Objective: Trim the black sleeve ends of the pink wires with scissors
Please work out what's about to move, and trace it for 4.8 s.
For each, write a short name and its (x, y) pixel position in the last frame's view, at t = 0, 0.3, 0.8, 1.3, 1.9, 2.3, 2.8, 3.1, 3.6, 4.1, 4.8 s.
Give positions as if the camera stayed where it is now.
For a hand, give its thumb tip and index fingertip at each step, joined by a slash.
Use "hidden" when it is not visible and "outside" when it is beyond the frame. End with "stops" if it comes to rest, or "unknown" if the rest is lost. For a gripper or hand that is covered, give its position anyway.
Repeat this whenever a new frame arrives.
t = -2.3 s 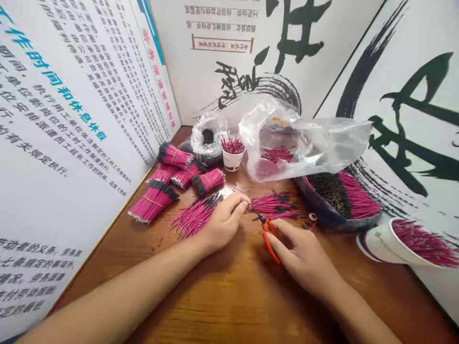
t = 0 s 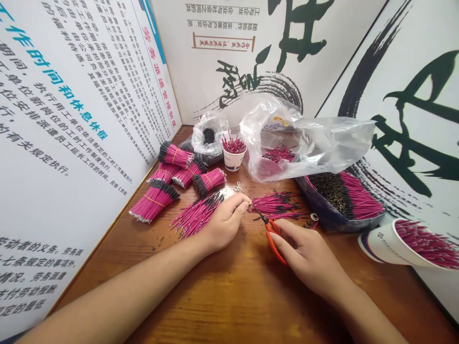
orange-handled scissors: (272, 233) (272, 231) (270, 234) (272, 231) (287, 216) (287, 214) (285, 214) (282, 214) (280, 218) (281, 219) (272, 230)
pink wire with black sleeve: hidden hidden hidden hidden hidden hidden hidden hidden (269, 226) (262, 219) (252, 207)
left hand: (249, 202)/(250, 213) (249, 201)/(250, 213) (250, 202)/(249, 213) (249, 202)/(249, 213) (245, 219)/(245, 218) (246, 224)/(245, 220) (256, 225)/(258, 220) (258, 231)/(255, 229) (257, 246)/(259, 247) (264, 241)/(264, 245) (249, 207)/(249, 208)
right hand: (270, 234)/(278, 248) (270, 232)/(279, 245) (266, 235)/(271, 247) (270, 230)/(277, 243) (283, 218)/(282, 223) (285, 220)/(284, 220) (283, 221)/(282, 220) (282, 221)/(280, 220) (279, 223)/(277, 223) (279, 223)/(276, 221) (269, 233)/(269, 238)

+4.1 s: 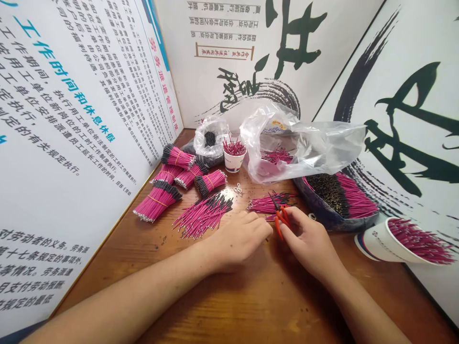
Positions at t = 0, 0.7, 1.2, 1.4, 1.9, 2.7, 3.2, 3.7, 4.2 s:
orange-handled scissors: (280, 218) (271, 229) (269, 231) stops
pink wire with black sleeve: (262, 218) (252, 207) stops
left hand: (264, 239)/(263, 244) (249, 206)/(249, 208) stops
right hand: (278, 222)/(275, 220) (269, 231)/(269, 236) (266, 232)/(267, 239) (267, 231)/(269, 240) (267, 232)/(267, 238) (266, 233)/(267, 241) stops

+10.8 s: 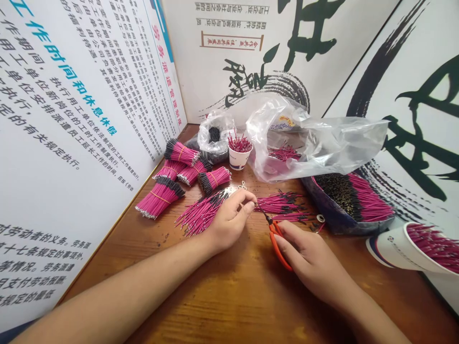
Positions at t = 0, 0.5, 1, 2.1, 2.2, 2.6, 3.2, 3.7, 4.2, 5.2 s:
orange-handled scissors: (274, 231) (274, 232) (274, 232) (277, 231) (275, 232) (279, 229) (273, 232) (273, 232) (281, 227) (292, 211)
left hand: (254, 203)/(256, 209) (254, 203)/(256, 208) (254, 203)/(256, 209) (253, 202)/(254, 212) (252, 201)/(254, 210) (251, 200)/(254, 208) (251, 203)/(255, 211) (253, 204)/(255, 212) (253, 203)/(252, 214) (256, 238)/(255, 242)
right hand: (273, 237)/(281, 252) (271, 235)/(271, 245) (272, 235)/(277, 249) (275, 234)/(283, 248) (274, 235)/(283, 249) (276, 231)/(284, 244) (271, 237)/(276, 247) (272, 237)/(275, 246) (280, 231)/(279, 240) (289, 218)/(286, 215)

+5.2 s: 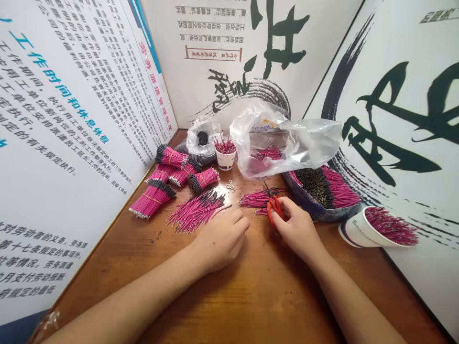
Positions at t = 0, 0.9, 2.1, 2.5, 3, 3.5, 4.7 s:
orange-handled scissors: (272, 204) (271, 211) (254, 222) (261, 217) (262, 224) (269, 220) (253, 222)
pink wire with black sleeve: hidden hidden (244, 215) (245, 214) (249, 220) (248, 217) (236, 203)
left hand: (240, 229)/(239, 234) (250, 242)/(254, 238) (241, 217)/(244, 220) (235, 214)/(239, 215) (244, 221)/(251, 222) (239, 219)/(247, 220) (235, 204)/(237, 207)
right hand: (269, 210)/(267, 208) (275, 216)/(267, 209) (253, 228)/(250, 225) (256, 220)/(258, 224) (248, 224)/(258, 233) (252, 217)/(254, 223) (248, 226)/(256, 238)

